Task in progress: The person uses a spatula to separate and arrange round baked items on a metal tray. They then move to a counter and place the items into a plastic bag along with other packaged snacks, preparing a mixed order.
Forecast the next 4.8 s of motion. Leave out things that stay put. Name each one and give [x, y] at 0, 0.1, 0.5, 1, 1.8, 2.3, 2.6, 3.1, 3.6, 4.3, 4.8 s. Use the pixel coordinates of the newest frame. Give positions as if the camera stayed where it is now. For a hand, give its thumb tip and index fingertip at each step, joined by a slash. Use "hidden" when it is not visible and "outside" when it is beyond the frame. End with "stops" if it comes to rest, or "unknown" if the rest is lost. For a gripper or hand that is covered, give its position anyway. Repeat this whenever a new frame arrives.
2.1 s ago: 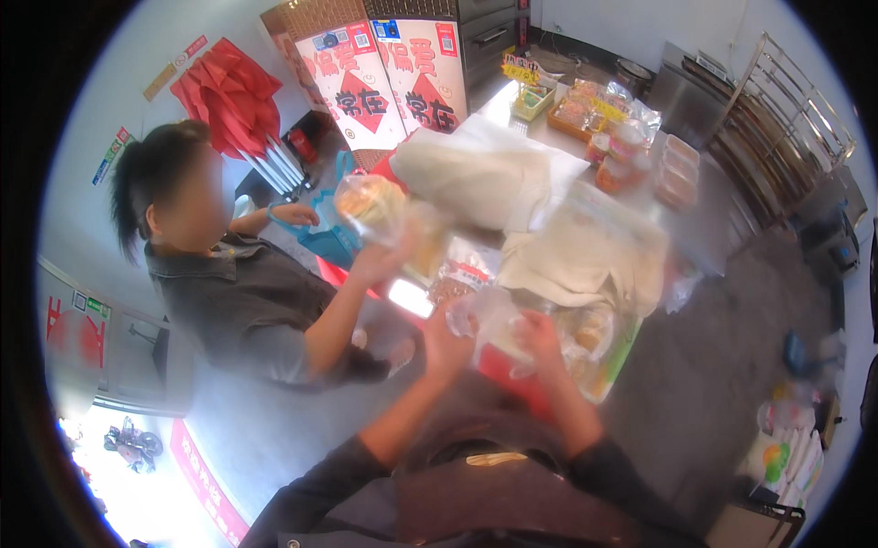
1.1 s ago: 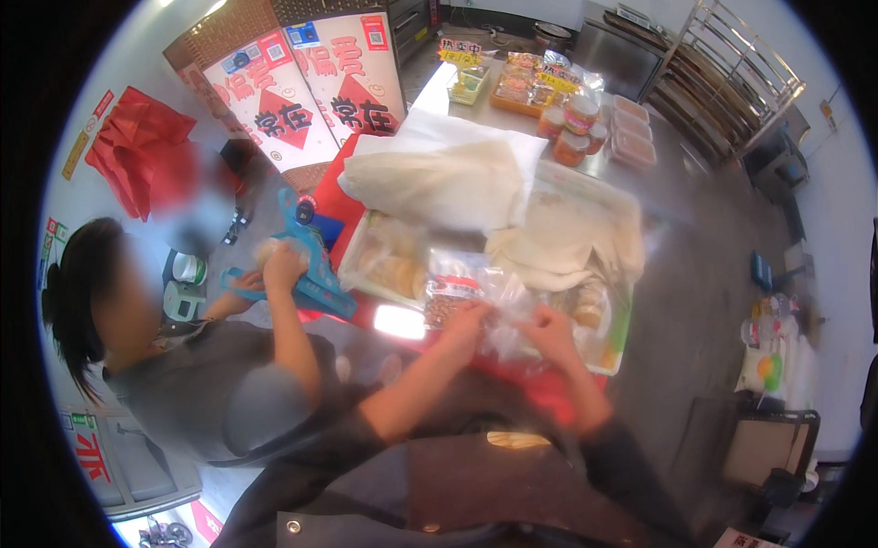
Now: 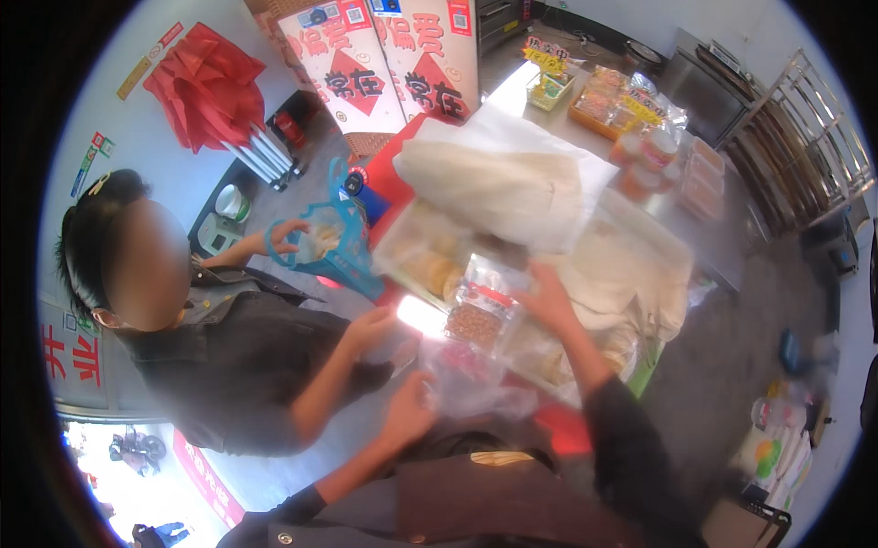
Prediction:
clear plastic bag: [473, 384] [471, 379] [455, 350] [472, 304] [515, 298] [512, 264] [486, 296] [433, 270] [324, 214] hidden hidden
foil packet of peanuts: [484, 306] [484, 304] [495, 295] [530, 316] [522, 312] [505, 273] [475, 302] [441, 271] [317, 210] hidden hidden
beige cover cloth: [624, 281] [624, 281] [624, 281] [624, 281] [624, 281] [624, 281] [624, 281] [624, 281] [624, 281] [624, 281] [594, 284]
left hand: [431, 397]/[431, 384] [439, 395]/[439, 382] [419, 317]/[430, 325] [470, 263]/[489, 263] [478, 256]/[500, 253] [472, 265]/[484, 252] [438, 260]/[451, 252] [403, 261]/[403, 234] [365, 213]/[355, 201] [506, 364]/[498, 343] [535, 303]/[534, 281]
right hand: [515, 298]/[532, 263] [498, 285]/[510, 253] [523, 276]/[521, 270] [579, 312]/[566, 303] [562, 309]/[550, 301] [506, 281]/[520, 270] [532, 293]/[556, 282] [471, 281]/[467, 242] [387, 218]/[379, 194] [618, 390]/[626, 381] [640, 323]/[650, 316]

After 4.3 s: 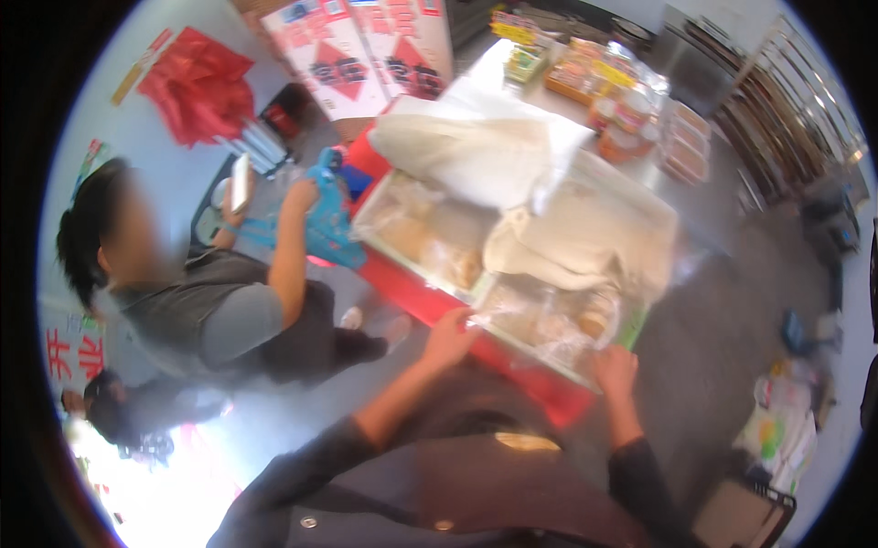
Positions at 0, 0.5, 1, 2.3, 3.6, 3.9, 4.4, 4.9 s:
beige cover cloth: [583, 244] [561, 246] [585, 231] [576, 245] [571, 239] stops
left hand: [477, 328]/[469, 308] [507, 267]/[504, 245] [497, 256]/[489, 227] [509, 251]/[505, 242] [414, 283]/[414, 277] [422, 276]/[420, 270] [417, 271]/[410, 256] [384, 241]/[381, 234]
right hand: [600, 357]/[608, 347] [622, 287]/[632, 280] [629, 283]/[638, 283] [674, 301]/[689, 296] [440, 284]/[455, 275] [460, 281]/[464, 286] [466, 261]/[466, 267] [473, 279]/[474, 292]

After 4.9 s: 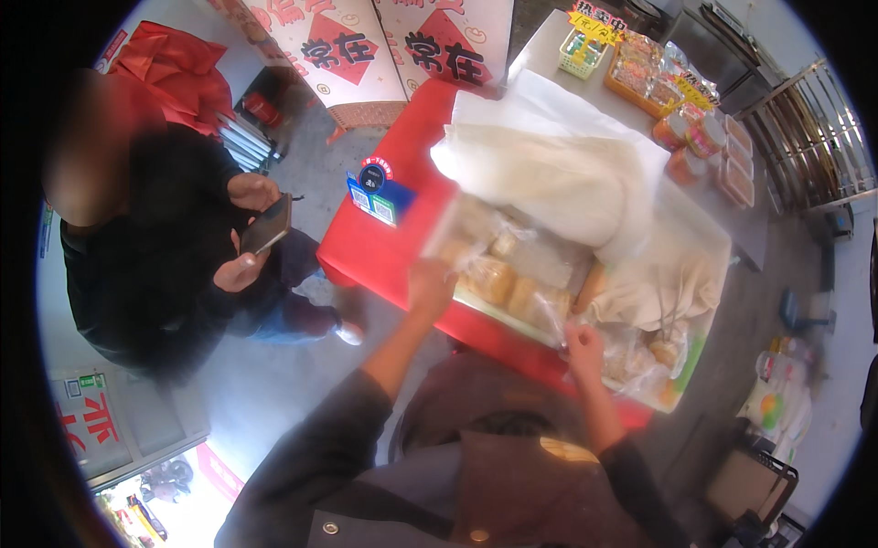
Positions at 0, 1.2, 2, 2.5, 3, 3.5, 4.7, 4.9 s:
clear bag of round baked buns: [480, 273] [482, 266] [472, 264] [476, 263] [478, 274] [459, 262] [478, 272] [455, 264]
left hand: [454, 279]/[448, 270] [448, 271]/[459, 275] [490, 286]/[497, 275] [446, 270]/[442, 263] [441, 265]/[476, 252] [431, 259]/[451, 246] [463, 253]/[459, 251] [460, 254]/[453, 253]
right hand: [568, 323]/[568, 336] [518, 257]/[518, 273] [499, 281]/[494, 269] [496, 266]/[502, 271] [509, 271]/[509, 276] [495, 249]/[485, 250] [471, 270]/[497, 267] [464, 269]/[487, 262]

